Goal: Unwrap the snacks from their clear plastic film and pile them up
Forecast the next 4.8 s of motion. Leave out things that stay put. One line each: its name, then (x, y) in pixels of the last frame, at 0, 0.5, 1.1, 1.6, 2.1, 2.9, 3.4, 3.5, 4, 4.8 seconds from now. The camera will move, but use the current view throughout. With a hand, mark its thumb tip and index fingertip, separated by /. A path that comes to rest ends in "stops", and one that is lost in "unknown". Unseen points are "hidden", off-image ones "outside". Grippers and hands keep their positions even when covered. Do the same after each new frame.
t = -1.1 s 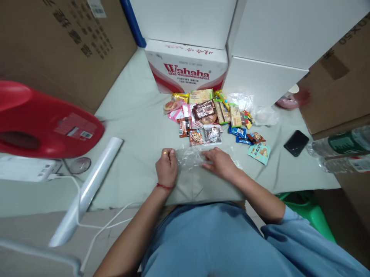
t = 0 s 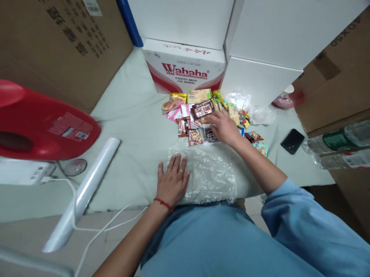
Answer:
clear plastic film sheet: (207, 175) (207, 175) (207, 175) (207, 175) (207, 175) (192, 162) (192, 160) (192, 159) (195, 166) (205, 162)
dark brown snack packet: (202, 109) (203, 111) (196, 168) (198, 172) (196, 170) (199, 169) (199, 169) (199, 169) (197, 168) (200, 165)
left hand: (187, 173)/(188, 158) (187, 173)/(188, 159) (185, 174)/(186, 160) (184, 175)/(186, 161) (177, 176)/(174, 158) (168, 161)/(167, 161) (187, 178)/(197, 168) (189, 176)/(198, 166) (173, 172)/(182, 167) (204, 183)/(209, 172)
right hand: (211, 126)/(205, 122) (202, 113)/(203, 101) (200, 177)/(199, 170) (200, 180)/(199, 168) (199, 179)/(196, 164) (218, 153)/(218, 154) (200, 150)/(198, 141) (200, 148)/(199, 148) (200, 180)/(196, 180) (215, 168)/(210, 166)

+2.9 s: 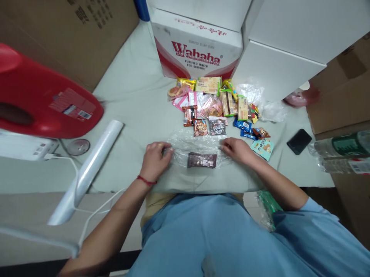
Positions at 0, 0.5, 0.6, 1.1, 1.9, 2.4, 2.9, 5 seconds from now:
clear plastic film sheet: (198, 152) (197, 150) (197, 149) (201, 157) (212, 153) (204, 153) (200, 153) hidden
dark brown snack packet: (202, 160) (202, 160) (202, 160) (200, 158) (203, 156) (201, 156) (194, 154) hidden
left hand: (171, 149)/(170, 149) (190, 168)/(200, 158) (191, 166)/(201, 157) (176, 160)/(186, 156) (206, 174)/(212, 163) (202, 172)/(212, 164) (190, 165)/(195, 157) (180, 168)/(183, 158)
right hand: (222, 146)/(222, 147) (204, 141)/(203, 132) (205, 139)/(203, 139) (202, 170)/(198, 170) (219, 161)/(213, 158) (210, 156)/(213, 158) (199, 151)/(197, 155) (304, 81)/(304, 89)

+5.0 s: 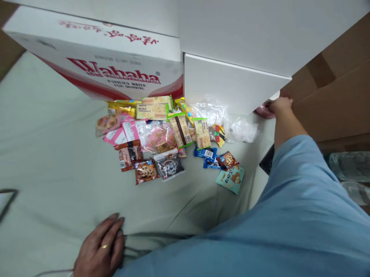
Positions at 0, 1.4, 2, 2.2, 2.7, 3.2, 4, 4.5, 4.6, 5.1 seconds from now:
crinkled clear plastic film sheet: hidden (171, 194) (164, 195) (166, 195) (180, 190) (169, 211) (173, 213) (175, 208) (178, 209) (188, 217)
left hand: (122, 233)/(126, 219) (149, 195)/(155, 188) (149, 210)/(151, 198) (129, 207)/(133, 203) (139, 211)/(139, 205) (126, 220)/(128, 222) (150, 216)/(157, 199) (129, 232)/(136, 221) (148, 222)/(159, 210) (146, 222)/(150, 200)
right hand: (275, 90)/(275, 101) (183, 213)/(189, 203) (157, 204)/(164, 198) (180, 195)/(187, 188) (201, 197)/(203, 187) (174, 198)/(179, 195) (159, 235)/(141, 229) (195, 222)/(189, 216) (182, 232)/(176, 226) (222, 188)/(219, 184)

